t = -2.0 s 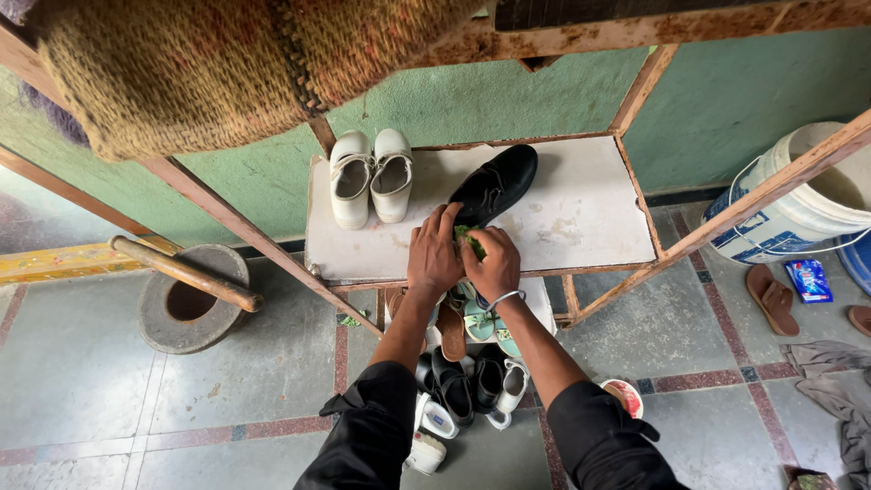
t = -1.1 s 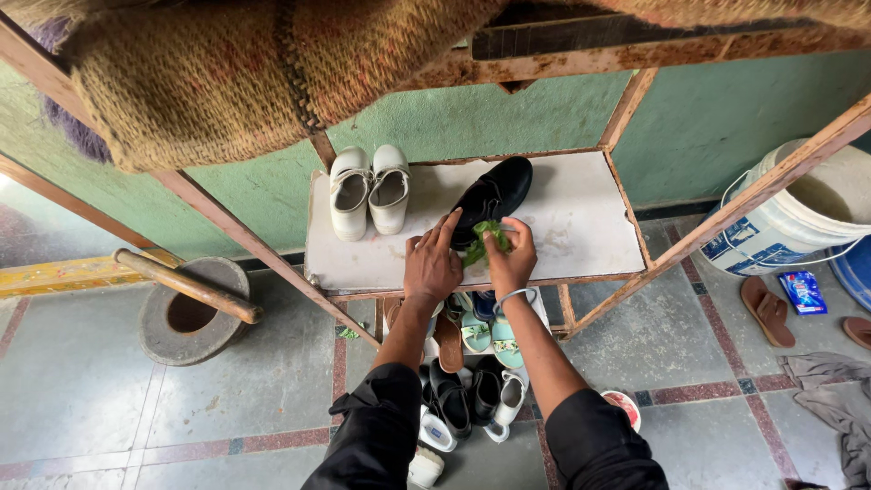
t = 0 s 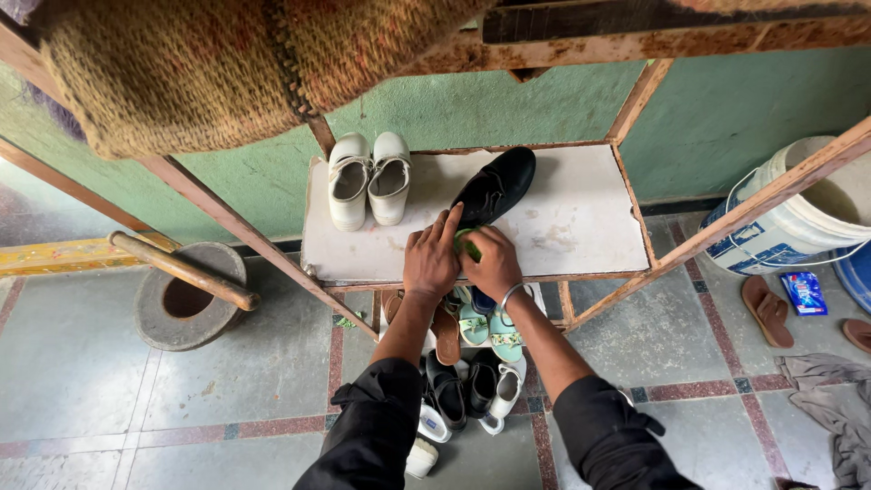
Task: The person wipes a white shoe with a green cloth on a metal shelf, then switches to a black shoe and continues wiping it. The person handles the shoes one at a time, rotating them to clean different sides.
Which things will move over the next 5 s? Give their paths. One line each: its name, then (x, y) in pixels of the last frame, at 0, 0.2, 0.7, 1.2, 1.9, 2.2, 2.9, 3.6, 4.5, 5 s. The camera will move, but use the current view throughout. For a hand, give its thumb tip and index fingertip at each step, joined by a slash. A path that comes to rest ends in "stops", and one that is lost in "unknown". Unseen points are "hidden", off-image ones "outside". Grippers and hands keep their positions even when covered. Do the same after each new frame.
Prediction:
black shoe: (494, 189) (492, 188) (486, 184) (485, 201) (488, 205) (488, 206) (475, 207) (492, 203) (486, 214) (485, 209)
green cloth: (467, 245) (499, 217) (500, 222) (513, 208) (533, 225) (535, 220) (491, 199) (461, 230) (516, 204) (525, 198)
left hand: (455, 244)/(455, 201) (452, 243)/(454, 202) (473, 247)/(451, 216) (468, 244)/(453, 207) (475, 251)/(455, 215) (476, 252)/(456, 216) (483, 250)/(441, 210) (480, 251)/(446, 204) (475, 257)/(447, 210) (463, 248)/(450, 205)
right hand: (462, 250)/(463, 242) (495, 220)/(501, 214) (496, 219)/(501, 210) (511, 213)/(518, 207) (543, 220)/(532, 198) (527, 240)/(536, 216) (497, 212)/(490, 191) (475, 248)/(465, 230) (525, 216)/(518, 202) (534, 220)/(527, 199)

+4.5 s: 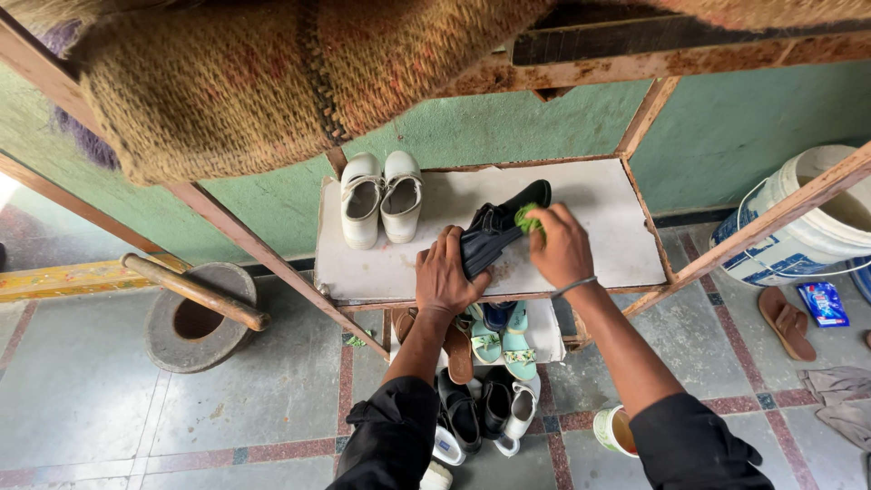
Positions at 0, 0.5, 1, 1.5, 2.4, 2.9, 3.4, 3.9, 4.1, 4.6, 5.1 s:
black shoe: (497, 229) (496, 224) (494, 241) (490, 226) (495, 240) (497, 248) (496, 246) (497, 249) (492, 254) (492, 246) (492, 241)
green cloth: (527, 218) (536, 212) (515, 239) (477, 243) (539, 227) (527, 248) (528, 238) (546, 226) (524, 240) (526, 219) (535, 214)
left hand: (487, 271)/(458, 225) (474, 263)/(461, 220) (470, 272)/(457, 229) (464, 264)/(456, 222) (463, 277)/(458, 232) (468, 284)/(459, 240) (470, 284)/(460, 240) (486, 282)/(458, 241) (483, 273)/(454, 252) (482, 272)/(455, 258) (482, 285)/(467, 276)
right hand: (536, 230)/(529, 216) (545, 234)/(537, 213) (527, 255)/(517, 239) (488, 257)/(483, 239) (547, 241)/(544, 228) (535, 265)/(528, 248) (537, 255)/(530, 242) (545, 240)/(542, 227) (537, 249)/(531, 234) (535, 232)/(530, 217) (535, 215)/(534, 201)

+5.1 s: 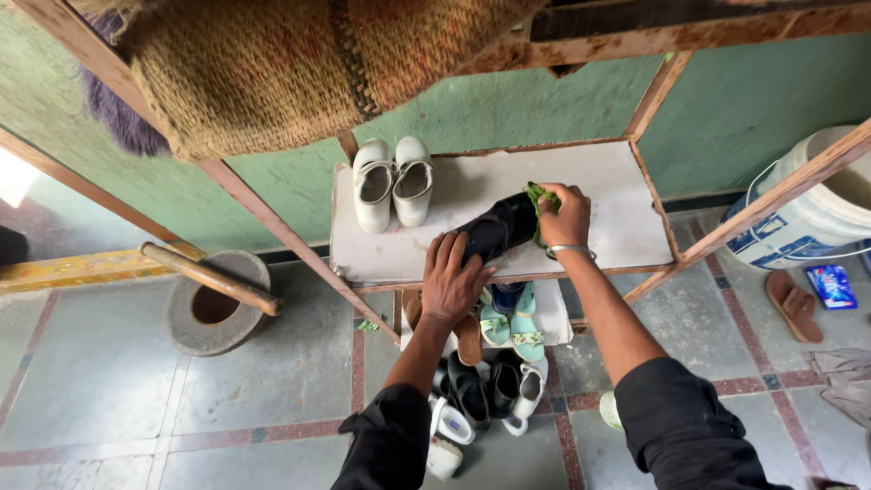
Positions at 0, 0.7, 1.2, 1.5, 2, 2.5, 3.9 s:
green cloth: (542, 201) (547, 205) (528, 203) (512, 197) (538, 199) (587, 211) (525, 192)
left hand: (490, 271)/(475, 262) (482, 268)/(447, 235) (480, 255)/(455, 216) (476, 248)/(444, 215) (479, 252)/(447, 223) stops
right hand: (542, 202)/(541, 188) (551, 206)/(555, 193) (535, 210)/(535, 196) (520, 209)/(511, 197) (546, 195)/(539, 182) (608, 211)/(594, 198) (526, 199)/(537, 181)

